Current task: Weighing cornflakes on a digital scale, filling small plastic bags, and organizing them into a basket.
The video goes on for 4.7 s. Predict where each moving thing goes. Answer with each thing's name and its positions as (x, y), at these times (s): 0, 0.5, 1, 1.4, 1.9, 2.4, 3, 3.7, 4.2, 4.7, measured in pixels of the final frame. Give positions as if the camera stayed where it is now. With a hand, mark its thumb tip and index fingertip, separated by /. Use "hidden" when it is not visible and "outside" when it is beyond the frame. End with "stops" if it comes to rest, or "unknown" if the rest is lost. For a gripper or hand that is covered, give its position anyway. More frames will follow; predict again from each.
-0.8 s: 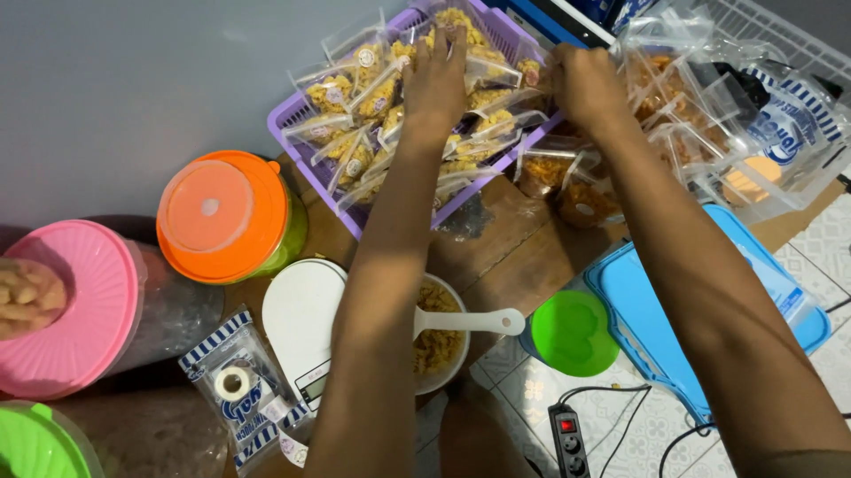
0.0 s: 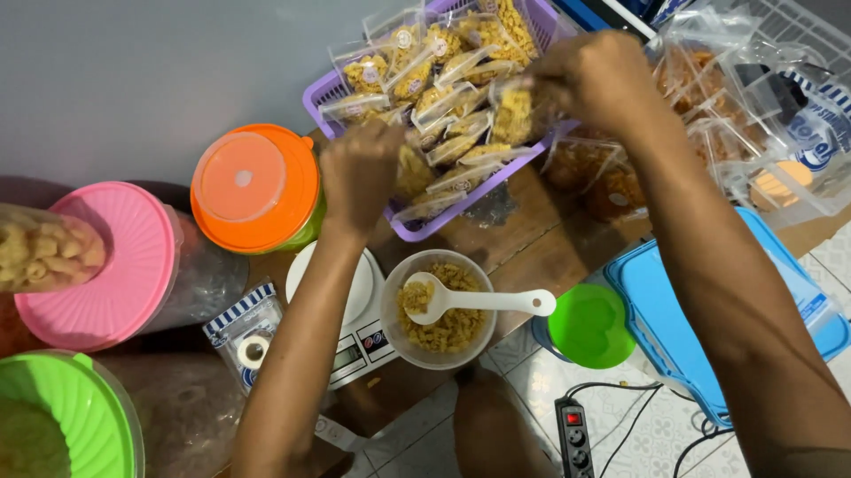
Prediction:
clear bag of yellow snacks with round sticker: (411, 173) (406, 61) (476, 50) (486, 54) (518, 44) (548, 52) (578, 60) (561, 66) (557, 59) hidden
clear bag of yellow snacks: (515, 113) (518, 65) (521, 16) (510, 18) (520, 30) (530, 42) (530, 42) (530, 42) (530, 42) hidden
left hand: (369, 130)/(391, 148) outside/(354, 5) outside outside (482, 18)/outside (551, 122)/(574, 76) (504, 115)/(526, 78) (382, 151)/(380, 121) (359, 208)/(359, 180) (227, 437)/(223, 425)
right hand: (528, 75)/(529, 75) (582, 14)/(576, 18) (559, 0)/outside (551, 30)/(528, 13) (499, 40)/outside unknown

